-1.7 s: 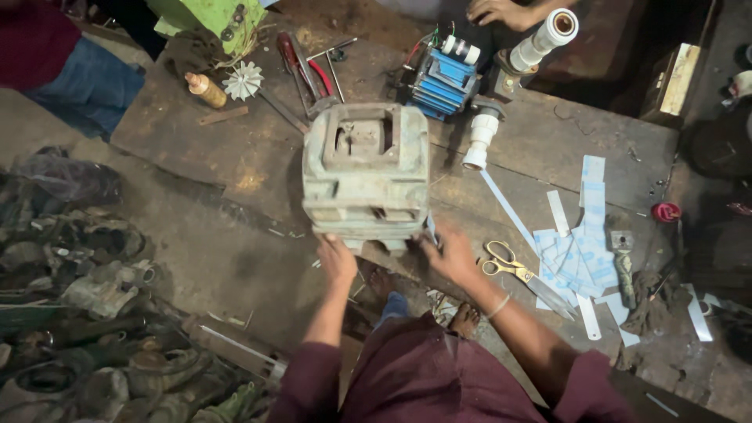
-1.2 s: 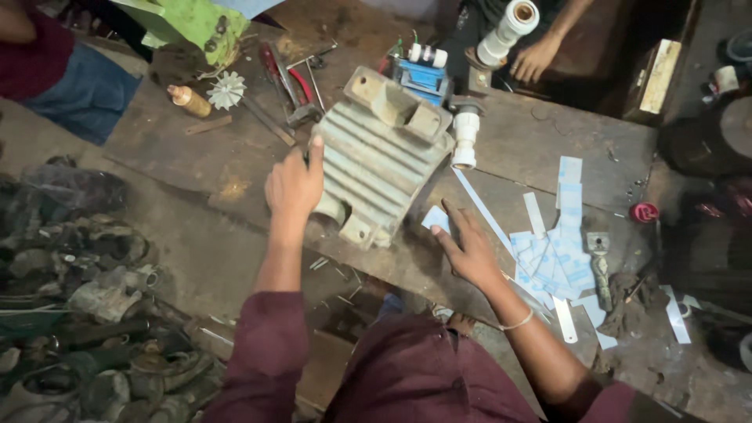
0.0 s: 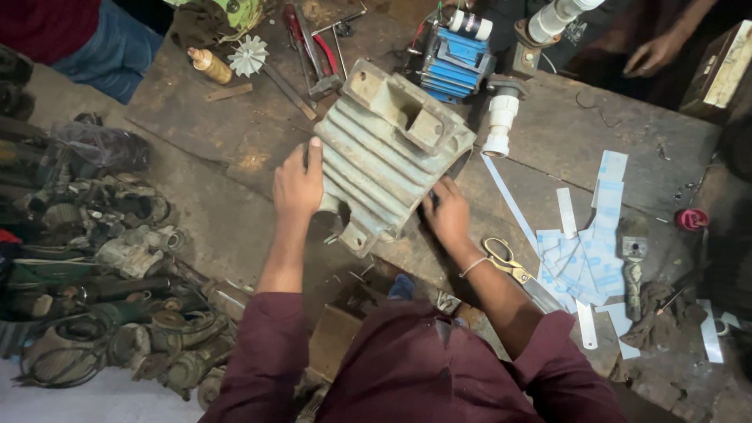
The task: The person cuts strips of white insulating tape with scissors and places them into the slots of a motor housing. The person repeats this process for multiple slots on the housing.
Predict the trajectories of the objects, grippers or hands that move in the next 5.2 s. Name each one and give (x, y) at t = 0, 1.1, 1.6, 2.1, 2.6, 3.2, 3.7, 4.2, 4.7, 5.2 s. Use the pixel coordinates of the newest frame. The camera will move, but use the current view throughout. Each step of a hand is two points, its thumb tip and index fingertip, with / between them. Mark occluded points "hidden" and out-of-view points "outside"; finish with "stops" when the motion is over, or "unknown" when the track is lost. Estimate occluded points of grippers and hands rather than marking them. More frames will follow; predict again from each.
short white insulating strip: hidden hidden hidden hidden (578, 245) (510, 349) (513, 349) (508, 355) (520, 349) (519, 335)
left hand: (317, 141)/(303, 144) (320, 136)/(310, 146) (322, 134)/(312, 142) (320, 141)/(298, 130) (429, 296)/(428, 281) (528, 305)/(544, 298) (509, 344)/(514, 334) (511, 338)/(514, 324) (516, 353)/(511, 340) (495, 343)/(494, 309)
right hand: (423, 192)/(426, 178) (422, 197)/(427, 185) (425, 190)/(428, 181) (560, 253)/(569, 223) (590, 243)/(604, 236) (551, 353)/(542, 339) (526, 370)/(531, 358) (522, 332)/(532, 320) (530, 353)/(533, 344) (542, 331)/(550, 312)

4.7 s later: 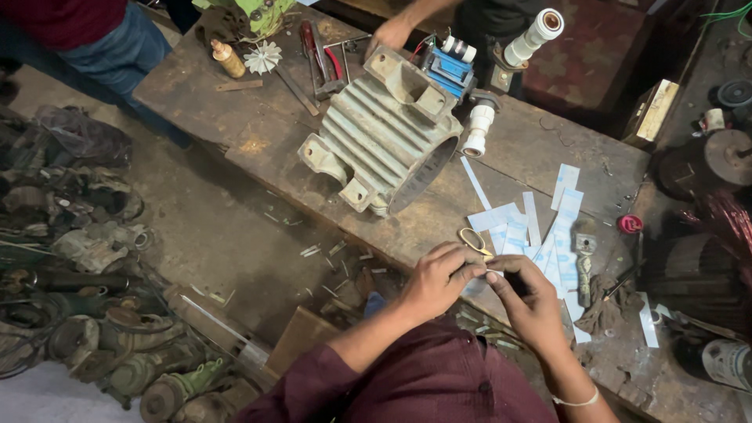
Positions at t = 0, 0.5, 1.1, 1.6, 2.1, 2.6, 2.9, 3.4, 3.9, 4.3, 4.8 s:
brass-handled scissors: (486, 255) (486, 255) (486, 255) (486, 255) (486, 255) (481, 249) (496, 254) (478, 255) (476, 251) (481, 237) (501, 262)
short white insulating strip: (483, 273) (482, 271) (473, 285) (480, 288) (474, 257) (427, 238) (427, 243) (430, 243) (428, 240) (427, 242) (469, 255)
left hand: (480, 270)/(476, 262) (463, 274)/(463, 244) (472, 272)/(479, 263) (480, 266)/(479, 259) (467, 256)/(468, 252) (447, 273)/(447, 252) (443, 281)/(447, 257) (441, 284)/(448, 256) (438, 288)/(447, 262) (444, 267)/(456, 256) (463, 263)/(453, 252)
right hand: (490, 280)/(493, 273) (500, 271)/(506, 257) (490, 287)/(495, 277) (494, 274)/(494, 268) (479, 263)/(482, 260) (489, 250)/(488, 236) (483, 253)/(492, 239) (466, 254)/(460, 239) (464, 254)/(462, 243) (472, 241)/(473, 234) (478, 255)/(482, 258)

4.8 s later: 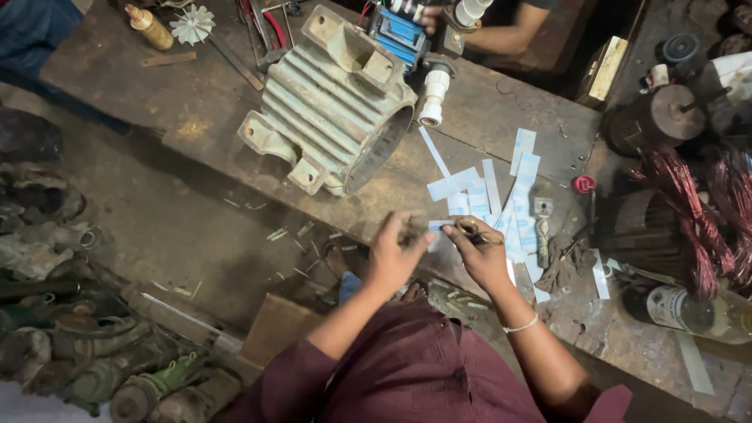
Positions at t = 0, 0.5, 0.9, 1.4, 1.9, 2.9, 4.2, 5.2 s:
brass-handled scissors: (472, 234) (472, 234) (444, 233) (443, 232) (451, 221) (470, 208) stops
short white insulating strip: (438, 229) (435, 238) (398, 223) (397, 219) (397, 197) (396, 154) (392, 150) (398, 144)
left hand: (432, 238)/(422, 227) (427, 223)/(424, 217) (416, 253)/(419, 239) (408, 260)/(417, 237) (403, 228)/(414, 215) (335, 218)/(329, 210) (342, 225)/(340, 219) (339, 229)/(338, 224)
right hand: (447, 228)/(452, 231) (449, 231)/(453, 221) (437, 239)/(440, 228) (434, 239)/(431, 224) (444, 227)/(456, 202) (388, 148)/(392, 143) (379, 158)/(394, 142) (386, 138)/(392, 128)

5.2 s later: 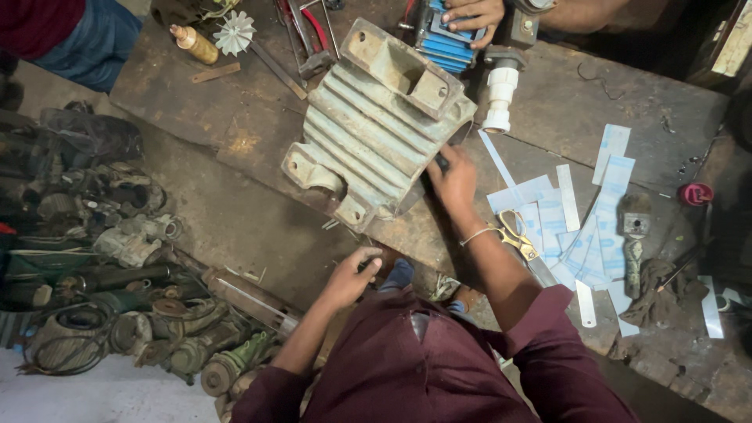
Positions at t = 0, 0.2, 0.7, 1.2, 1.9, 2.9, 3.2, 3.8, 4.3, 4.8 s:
grey-green finned motor housing: (383, 126) (383, 126) (383, 126) (383, 126) (389, 134) (387, 143) (370, 143) stops
short white insulating strip: (519, 195) (519, 195) (519, 195) (519, 195) (519, 195) (524, 195) (495, 221) (477, 309) (490, 296) (477, 321)
left hand: (380, 262)/(380, 252) (380, 263)/(380, 252) (376, 257)/(375, 247) (350, 238)/(348, 230) (341, 104)/(355, 111) (311, 100)/(323, 97) (292, 220)/(297, 219) (490, 291)/(487, 271) (488, 295)/(492, 285) (492, 294)/(494, 285)
right hand: (427, 158)/(434, 144) (423, 169)/(433, 154) (432, 172)/(436, 161) (430, 172)/(432, 158) (441, 176)/(440, 158) (548, 184)/(560, 177) (522, 239)/(521, 225) (499, 290)/(505, 271) (504, 307)/(509, 298) (503, 300)/(510, 297)

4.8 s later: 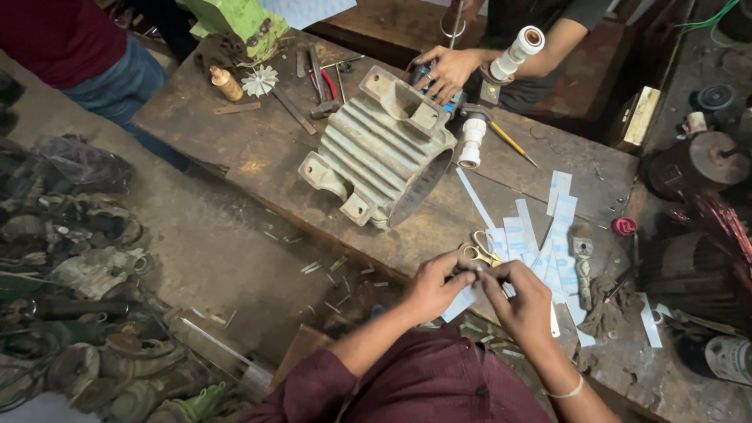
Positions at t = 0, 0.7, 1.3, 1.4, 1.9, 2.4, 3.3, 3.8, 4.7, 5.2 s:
brass-handled scissors: (493, 261) (493, 261) (493, 261) (493, 261) (493, 261) (493, 261) (491, 261) (489, 268) (499, 253) (476, 276)
short white insulating strip: (461, 301) (485, 278) (471, 280) (473, 275) (469, 291) (478, 278) (435, 247) (436, 249) (462, 249) (429, 247)
left hand: (473, 276)/(474, 268) (479, 279)/(478, 271) (472, 280)/(475, 273) (463, 274)/(472, 264) (467, 270)/(471, 254) (464, 271)/(467, 266) (450, 286)/(453, 262) (444, 282)/(453, 268) (454, 239)/(452, 234) (436, 283)/(443, 263)
right hand: (482, 277)/(488, 273) (490, 283)/(497, 279) (490, 286)/(495, 277) (485, 291)/(487, 280) (481, 275)/(488, 268) (477, 284)/(483, 276) (477, 258)/(475, 246) (477, 262)/(473, 249) (477, 253)/(484, 245) (465, 271)/(462, 259)

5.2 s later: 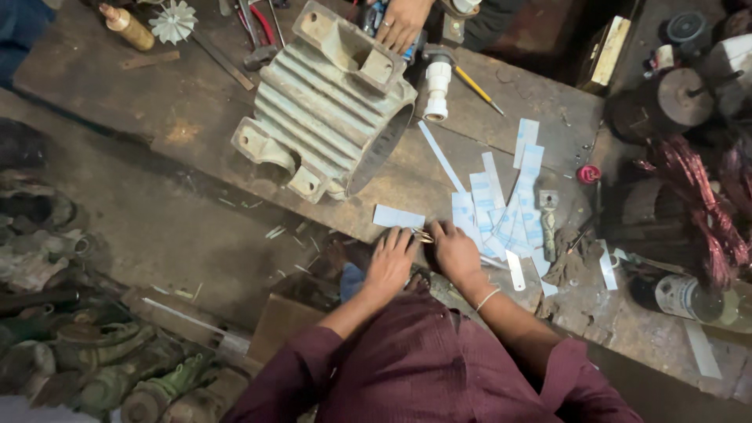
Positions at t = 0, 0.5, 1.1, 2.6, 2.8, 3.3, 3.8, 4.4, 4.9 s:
brass-handled scissors: (449, 243) (451, 242) (467, 223) stops
short white insulating strip: (398, 217) (399, 219) (417, 224) hidden hidden hidden hidden hidden hidden
left hand: (408, 255)/(414, 234) (410, 259)/(416, 240) (405, 216)/(406, 207) (331, 231)/(329, 222) (326, 229)/(325, 222) (333, 236)/(333, 230) (341, 237)/(340, 230) (390, 238)/(392, 231) (448, 243)/(447, 219)
right hand: (438, 239)/(434, 227) (438, 237)/(433, 222) (416, 241)/(426, 207) (373, 157)/(376, 139) (378, 160)/(381, 145) (374, 154)/(375, 142) (396, 177)/(402, 156) (494, 173)/(492, 163) (468, 240)/(477, 217)

